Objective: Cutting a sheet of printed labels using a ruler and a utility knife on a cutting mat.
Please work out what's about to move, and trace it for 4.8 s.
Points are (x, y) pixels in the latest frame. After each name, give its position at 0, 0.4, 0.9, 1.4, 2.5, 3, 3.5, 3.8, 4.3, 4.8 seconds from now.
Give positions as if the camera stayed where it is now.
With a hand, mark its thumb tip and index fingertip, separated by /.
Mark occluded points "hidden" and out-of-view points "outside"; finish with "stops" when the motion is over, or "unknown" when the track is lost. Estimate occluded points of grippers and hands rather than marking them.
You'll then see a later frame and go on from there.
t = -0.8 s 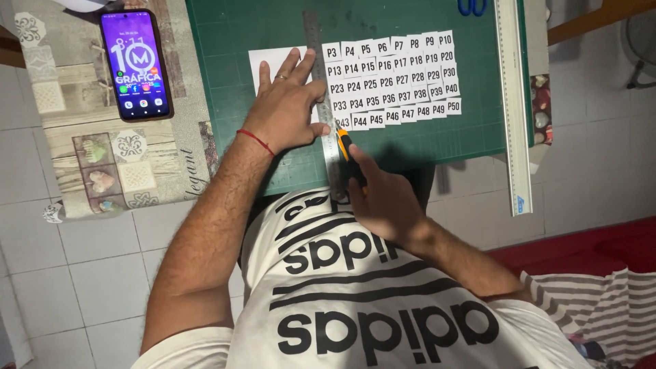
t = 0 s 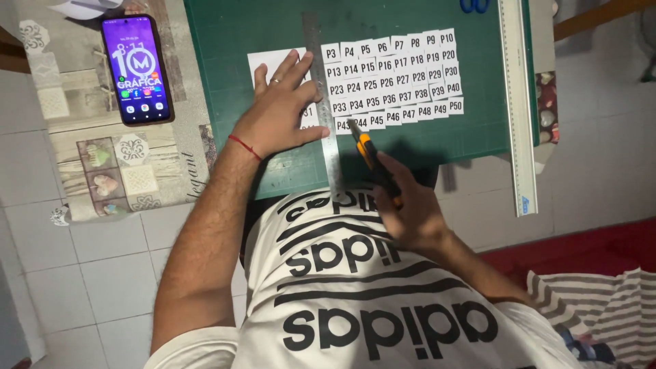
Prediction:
steel ruler: (324, 108) (318, 111) (310, 114) stops
orange and black utility knife: (374, 162) (368, 162) (370, 150) (369, 150) (368, 150) (368, 150) (368, 149) (365, 132) (326, 79) (323, 79)
left hand: (323, 137)/(315, 109) (317, 139)/(320, 87) (312, 143)/(306, 64) (311, 143)/(306, 67) (309, 144)/(305, 67) (310, 144)/(305, 68) (311, 144)/(306, 74) (308, 143)/(305, 90) (309, 140)/(302, 83) (309, 139)/(299, 89)
right hand: (379, 192)/(381, 153) (372, 189)/(377, 156) (372, 175)/(378, 146) (372, 175)/(377, 146) (371, 176)/(376, 148) (371, 176)/(376, 147) (370, 176)/(375, 145) (368, 159)/(371, 126) (331, 102)/(331, 66) (326, 102)/(326, 68)

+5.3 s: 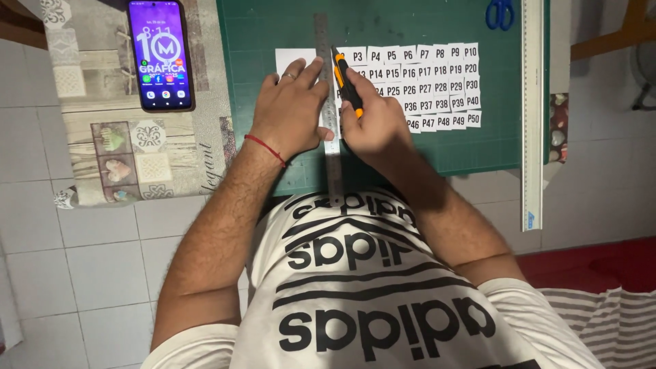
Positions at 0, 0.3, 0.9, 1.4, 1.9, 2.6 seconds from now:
orange and black utility knife: (346, 82) (347, 93) (351, 123) (354, 152) (358, 175) (378, 162)
right hand: (348, 106)/(349, 71) (349, 117)/(347, 84) (352, 147)/(354, 112) (355, 179)/(355, 142) (358, 204)/(362, 164) (384, 193)/(393, 151)

